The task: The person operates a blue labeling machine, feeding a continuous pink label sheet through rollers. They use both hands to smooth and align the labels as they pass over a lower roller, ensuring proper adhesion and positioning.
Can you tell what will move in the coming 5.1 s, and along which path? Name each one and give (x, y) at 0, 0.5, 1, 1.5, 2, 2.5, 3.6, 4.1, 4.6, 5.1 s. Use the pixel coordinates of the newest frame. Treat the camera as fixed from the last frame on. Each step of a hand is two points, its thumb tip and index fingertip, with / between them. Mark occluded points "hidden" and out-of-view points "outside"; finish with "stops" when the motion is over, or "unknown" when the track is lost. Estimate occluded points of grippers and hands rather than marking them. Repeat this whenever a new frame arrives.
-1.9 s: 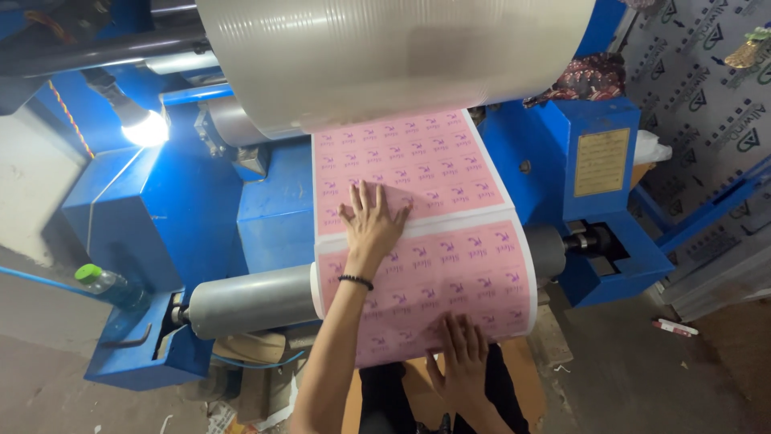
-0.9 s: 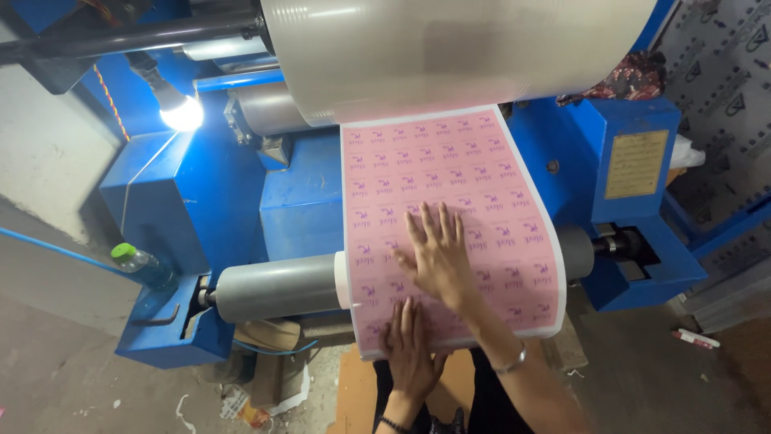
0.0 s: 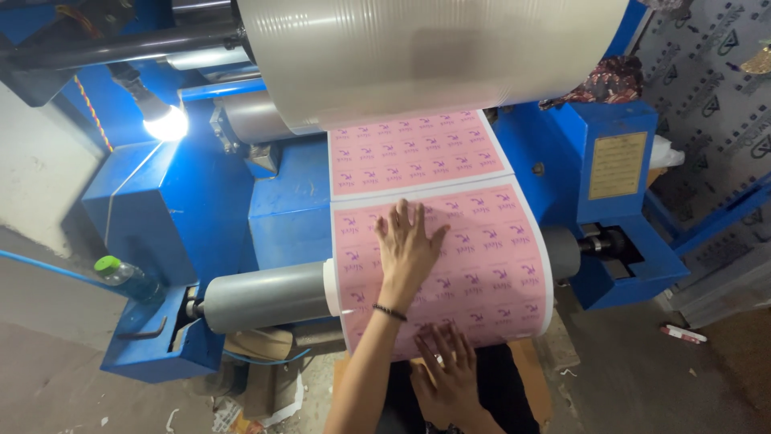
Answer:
left hand: (445, 228)/(418, 204) (464, 299)/(435, 267) (468, 365)/(443, 330) (402, 245)/(372, 228) (448, 258)/(422, 234) (462, 330)/(436, 302) (411, 228)/(381, 209) (432, 287)/(401, 259) (440, 351)/(419, 328) (411, 294)/(384, 277)
right hand: (420, 363)/(421, 337) (486, 254)/(502, 229) (405, 252)/(427, 215) (418, 325)/(437, 286) (465, 359)/(487, 335) (478, 232)/(498, 207) (419, 369)/(433, 337) (499, 294)/(524, 267) (426, 212)/(446, 183) (436, 281)/(456, 243)

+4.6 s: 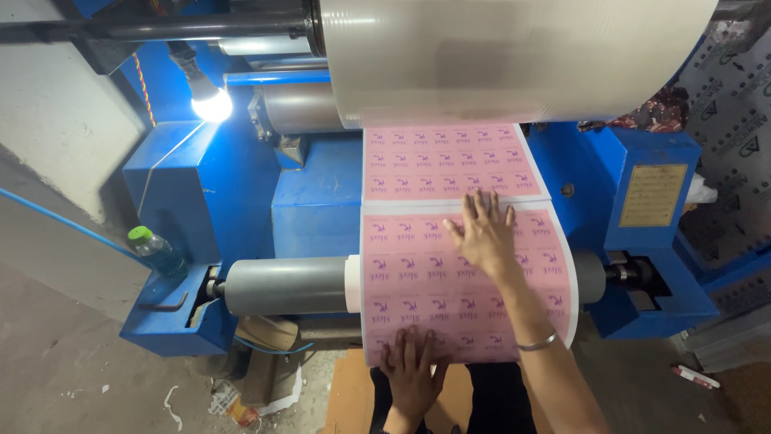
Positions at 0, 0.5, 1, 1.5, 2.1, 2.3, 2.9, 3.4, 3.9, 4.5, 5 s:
left hand: (447, 358)/(429, 333) (426, 298)/(401, 278) (437, 257)/(411, 230) (441, 324)/(415, 294) (430, 354)/(400, 330) (421, 285)/(392, 265) (437, 280)/(406, 248) (441, 354)/(406, 321) (422, 284)/(395, 258) (441, 257)/(413, 224) (440, 333)/(412, 300)
right hand: (448, 218)/(470, 192) (452, 288)/(477, 252) (466, 356)/(490, 324) (501, 239)/(524, 215) (437, 274)/(462, 239) (433, 313)/(463, 275) (499, 333)/(528, 303) (431, 237)/(456, 203) (427, 311)/(454, 271) (482, 317)/(504, 282) (487, 249)/(503, 217)

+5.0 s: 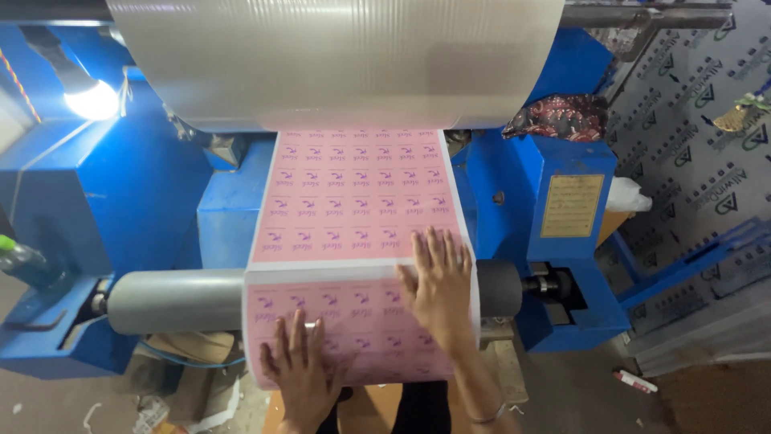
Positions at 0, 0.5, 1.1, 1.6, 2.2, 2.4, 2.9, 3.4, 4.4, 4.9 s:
pink label sheet roll: (361, 256) (353, 264) (355, 264) (347, 261) (357, 240) (355, 249) (368, 247) (364, 251) (378, 249) (373, 249)
left hand: (347, 354)/(317, 320) (355, 263)/(324, 228) (352, 350)/(322, 266) (351, 399)/(319, 330) (325, 350)/(312, 250) (337, 365)/(316, 267) (355, 386)/(336, 340) (341, 281)/(308, 250) (346, 342)/(315, 303) (335, 342)/(307, 313)
right hand: (401, 263)/(419, 230) (394, 357)/(417, 318) (448, 340)/(460, 313) (401, 275)/(411, 240) (416, 355)/(427, 320) (421, 378)/(429, 350) (424, 246)/(450, 217) (424, 312)/(453, 276) (393, 232)/(424, 206) (327, 295)/(357, 252)

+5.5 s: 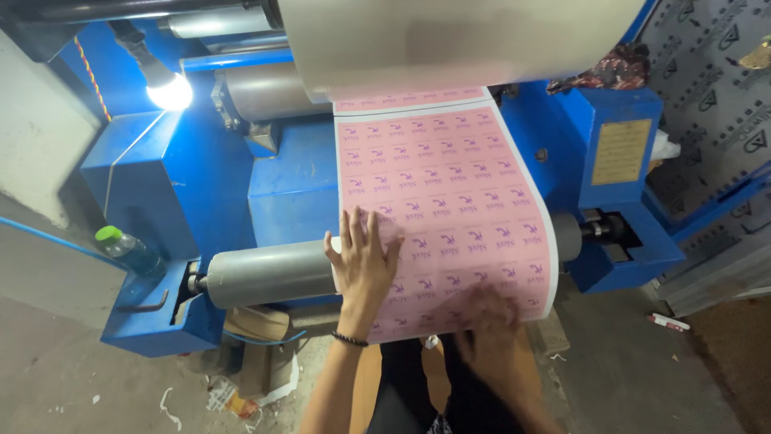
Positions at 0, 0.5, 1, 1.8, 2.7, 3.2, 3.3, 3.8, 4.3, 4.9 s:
left hand: (396, 237)/(372, 211) (409, 306)/(381, 281) (385, 297)/(355, 272) (417, 245)/(384, 218) (410, 247)/(380, 224) (423, 220)/(391, 195) (422, 235)/(393, 207) (412, 309)/(412, 273) (432, 254)/(428, 221) (420, 282)/(388, 249)
right hand: (457, 323)/(472, 296) (450, 201)/(482, 170) (375, 281)/(390, 240) (504, 257)/(540, 226) (418, 283)/(436, 244) (438, 344)/(448, 315) (437, 353)/(447, 323) (446, 346)/(427, 286) (459, 290)/(427, 256) (483, 156)/(516, 133)

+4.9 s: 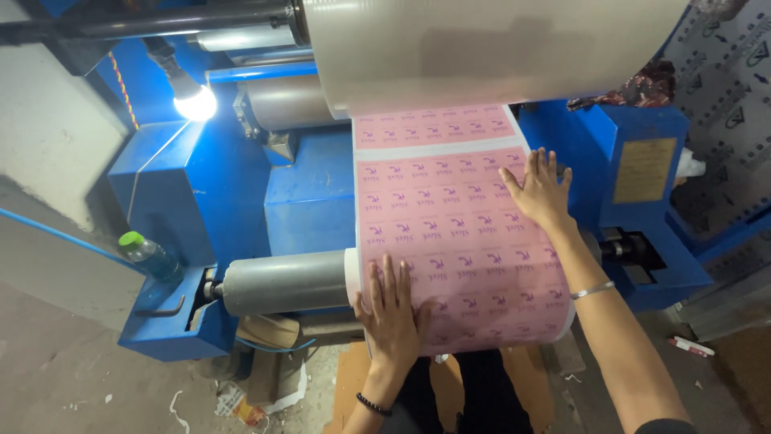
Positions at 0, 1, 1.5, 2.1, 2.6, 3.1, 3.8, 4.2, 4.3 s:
left hand: (432, 298)/(400, 264) (446, 221)/(405, 186) (471, 307)/(424, 250) (406, 251)/(357, 223) (447, 231)/(398, 202) (459, 301)/(410, 263) (416, 244)/(368, 220) (469, 238)/(430, 209) (475, 256)/(435, 222)
right hand: (500, 172)/(534, 149) (405, 352)/(416, 313) (502, 196)/(540, 170) (427, 275)/(460, 226) (448, 341)/(465, 305) (506, 203)/(540, 178) (452, 291)/(488, 251) (464, 341)/(496, 304) (481, 347)/(499, 318)

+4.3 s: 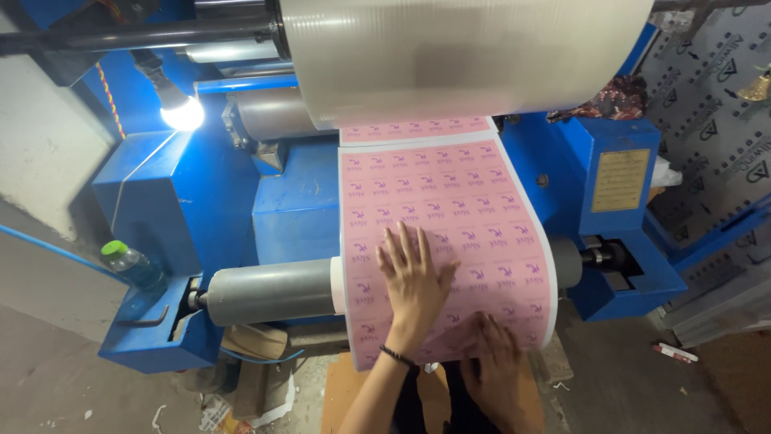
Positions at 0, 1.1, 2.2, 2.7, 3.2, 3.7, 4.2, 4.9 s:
left hand: (455, 261)/(417, 228) (403, 291)/(365, 263) (455, 356)/(440, 321) (423, 334)/(391, 308) (437, 250)/(409, 224) (443, 334)/(421, 298) (438, 361)/(407, 337) (458, 282)/(426, 247)
right hand: (462, 351)/(479, 321) (415, 312)/(437, 273) (456, 216)/(481, 188) (434, 277)/(456, 239) (455, 346)/(470, 315) (507, 247)/(532, 221) (452, 268)/(479, 233) (465, 361)/(485, 328)

